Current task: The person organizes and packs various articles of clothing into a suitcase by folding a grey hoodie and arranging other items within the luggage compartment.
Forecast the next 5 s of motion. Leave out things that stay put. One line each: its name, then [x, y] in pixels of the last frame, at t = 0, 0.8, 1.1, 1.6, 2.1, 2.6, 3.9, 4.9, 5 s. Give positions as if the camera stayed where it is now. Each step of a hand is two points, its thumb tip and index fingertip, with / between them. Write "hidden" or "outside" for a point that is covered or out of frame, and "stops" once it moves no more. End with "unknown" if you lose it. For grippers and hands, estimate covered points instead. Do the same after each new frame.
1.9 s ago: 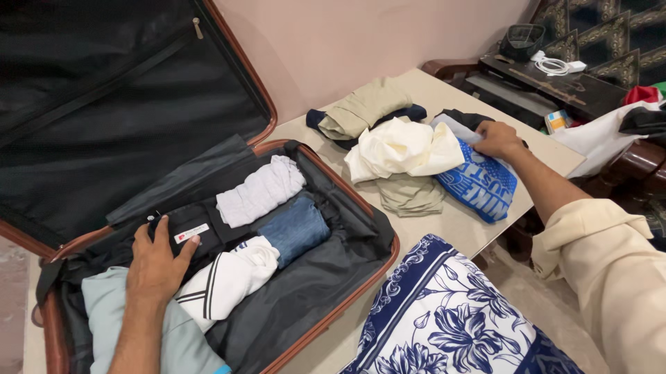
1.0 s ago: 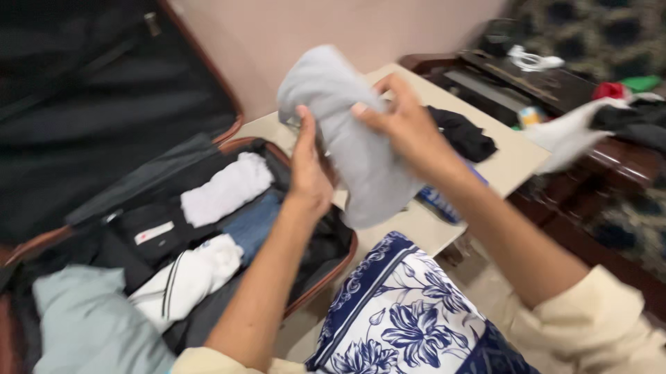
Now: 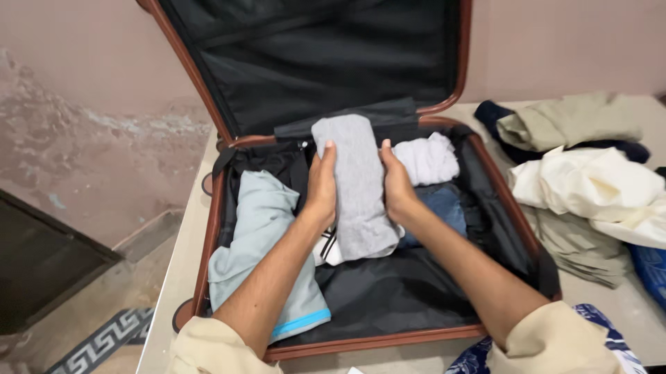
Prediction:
grey printed T-shirt: [358, 185] [350, 154] [338, 170] [348, 221] [355, 210] [355, 204] [362, 190] [370, 192] [372, 193]
left hand: [329, 141]/[344, 138] [289, 126]/[290, 130] [304, 121]/[306, 118] [283, 109]/[325, 113] [350, 164]/[338, 111] [297, 105]/[320, 107] [274, 132]/[252, 122] [307, 146]/[305, 121] [299, 140]/[294, 117]
right hand: [386, 141]/[357, 146] [449, 94]/[434, 111] [359, 153]/[353, 143] [353, 173]/[346, 134] [380, 109]/[389, 89] [337, 172]/[353, 142] [408, 123]/[425, 93] [453, 131]/[473, 84] [448, 139]/[459, 98]

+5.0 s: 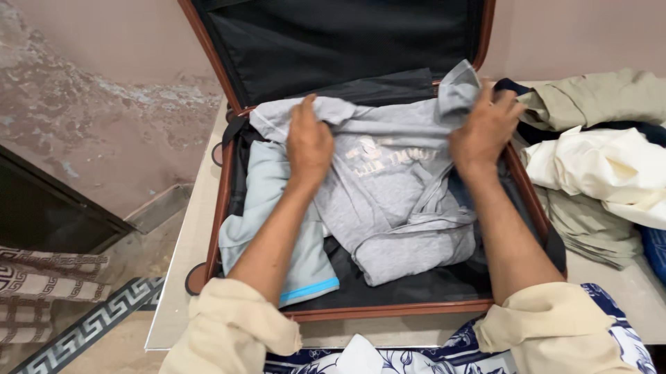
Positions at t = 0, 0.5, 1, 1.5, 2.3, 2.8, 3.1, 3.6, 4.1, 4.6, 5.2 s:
grey printed T-shirt: [390, 182] [391, 185] [336, 136] [331, 191] [372, 236] [377, 240] [381, 241] stops
left hand: [317, 124]/[314, 100] [332, 70]/[345, 83] outside [130, 7]/[147, 11] [218, 104]/[218, 105] [252, 123]/[236, 91] [285, 87]/[277, 96] [276, 94]/[284, 109] [226, 95]/[235, 93] [240, 89]/[235, 86] [253, 80]/[264, 96]
right hand: [473, 128]/[488, 85] [371, 148]/[377, 95] [425, 172]/[400, 120] [542, 227]/[494, 192] [400, 106]/[400, 86] [412, 105]/[403, 76] [389, 124]/[396, 115] [378, 138]/[386, 89] [386, 134]/[387, 118] [396, 112]/[405, 84] [392, 121]/[393, 108]

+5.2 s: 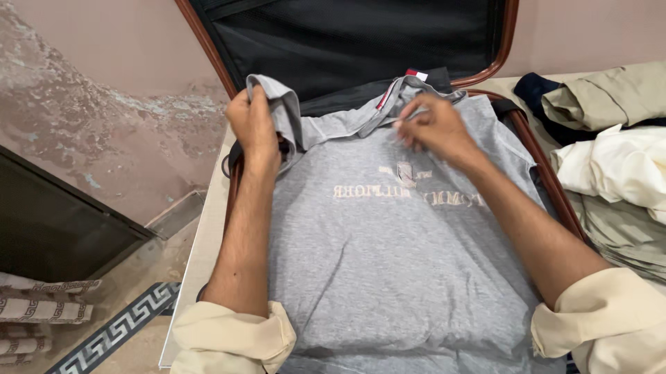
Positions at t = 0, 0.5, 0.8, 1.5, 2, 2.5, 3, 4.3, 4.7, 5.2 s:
grey printed T-shirt: [398, 249] [400, 253] [403, 254] [417, 250] [427, 261] [428, 267] [429, 252] [431, 262] [429, 255] [431, 256]
left hand: [257, 85]/[269, 100] [350, 90]/[365, 88] [361, 113]/[374, 103] [340, 212]/[336, 188] [350, 240]/[351, 232] [367, 347]/[360, 325] outside [355, 151]/[349, 126] [348, 151]/[338, 119] [358, 147]/[332, 116]
right hand: [403, 123]/[404, 109] [380, 118]/[348, 143] [378, 125]/[370, 116] [403, 122]/[401, 118] [383, 133]/[396, 127] [392, 133]/[399, 103] [394, 128]/[395, 104] [417, 122]/[419, 124] [382, 119]/[388, 115] [385, 84]/[398, 95]

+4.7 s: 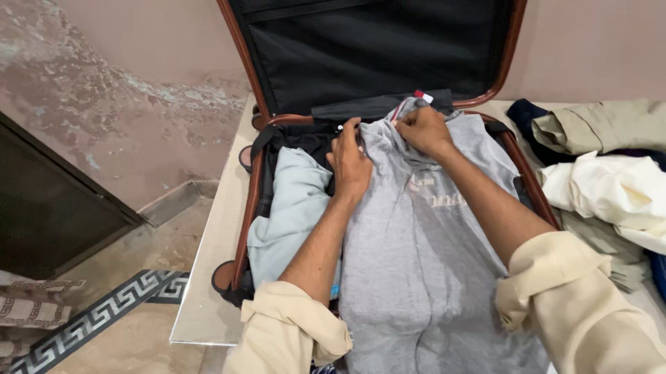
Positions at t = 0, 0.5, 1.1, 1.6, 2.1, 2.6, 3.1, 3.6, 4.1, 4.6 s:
grey printed T-shirt: [427, 252] [429, 253] [427, 249] [427, 247] [424, 240] [436, 246] stops
left hand: [362, 150]/[357, 120] [372, 147]/[353, 116] [354, 136]/[350, 118] [350, 145]/[359, 124] [352, 150]/[354, 120] [352, 151]/[352, 121] [350, 151]/[349, 121] [352, 151]/[350, 120] [355, 152]/[353, 120] [371, 146]/[367, 128]
right hand: [395, 125]/[400, 123] [402, 94]/[411, 105] [397, 87]/[403, 79] [373, 91]/[381, 94] [380, 70]/[387, 63] [406, 119]/[421, 124] [418, 151]/[426, 140] [462, 109]/[467, 114] [472, 108]/[476, 98] [485, 142]/[492, 133]

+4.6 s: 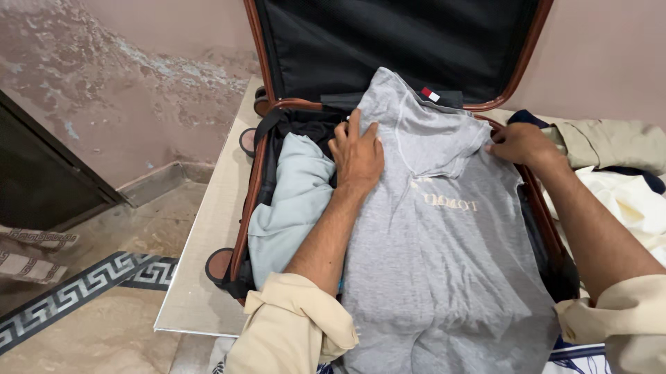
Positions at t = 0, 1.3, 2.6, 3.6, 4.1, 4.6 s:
grey printed T-shirt: [437, 247] [433, 246] [431, 245] [420, 247] [415, 250] [411, 253]
left hand: [378, 144]/[375, 124] [377, 150]/[374, 127] [375, 148]/[373, 125] [370, 140]/[376, 121] [368, 140]/[368, 108] [371, 144]/[375, 111]
right hand: [488, 149]/[495, 140] [472, 128]/[463, 137] [446, 88]/[453, 104] [410, 112]/[391, 98] [398, 136]/[388, 107] [397, 149]/[394, 111]

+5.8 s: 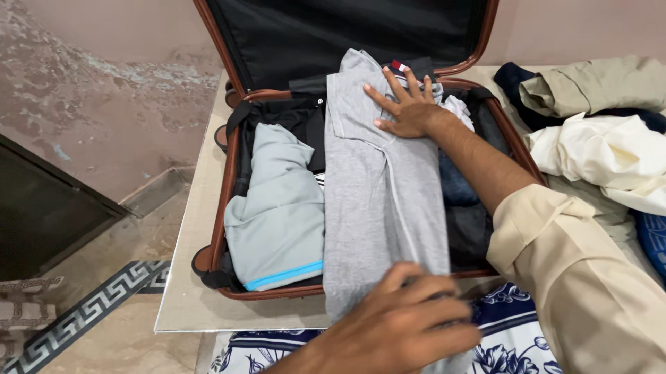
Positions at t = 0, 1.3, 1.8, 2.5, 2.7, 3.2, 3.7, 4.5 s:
grey printed T-shirt: [385, 226] [371, 220] [371, 224] [373, 210] [372, 212] [372, 208] stops
left hand: [441, 348]/[466, 348] [385, 330]/[380, 315] [402, 334]/[402, 315] [346, 98]/[339, 76] [349, 101]/[332, 68] [345, 102]/[327, 66] [349, 95]/[345, 86] [354, 104]/[343, 64]
right hand: [374, 125]/[366, 90] [371, 125]/[363, 91] [371, 123]/[361, 88] [406, 111]/[433, 82] [404, 122]/[430, 84] [421, 100]/[423, 95] [413, 122]/[415, 90] [417, 101]/[421, 80]

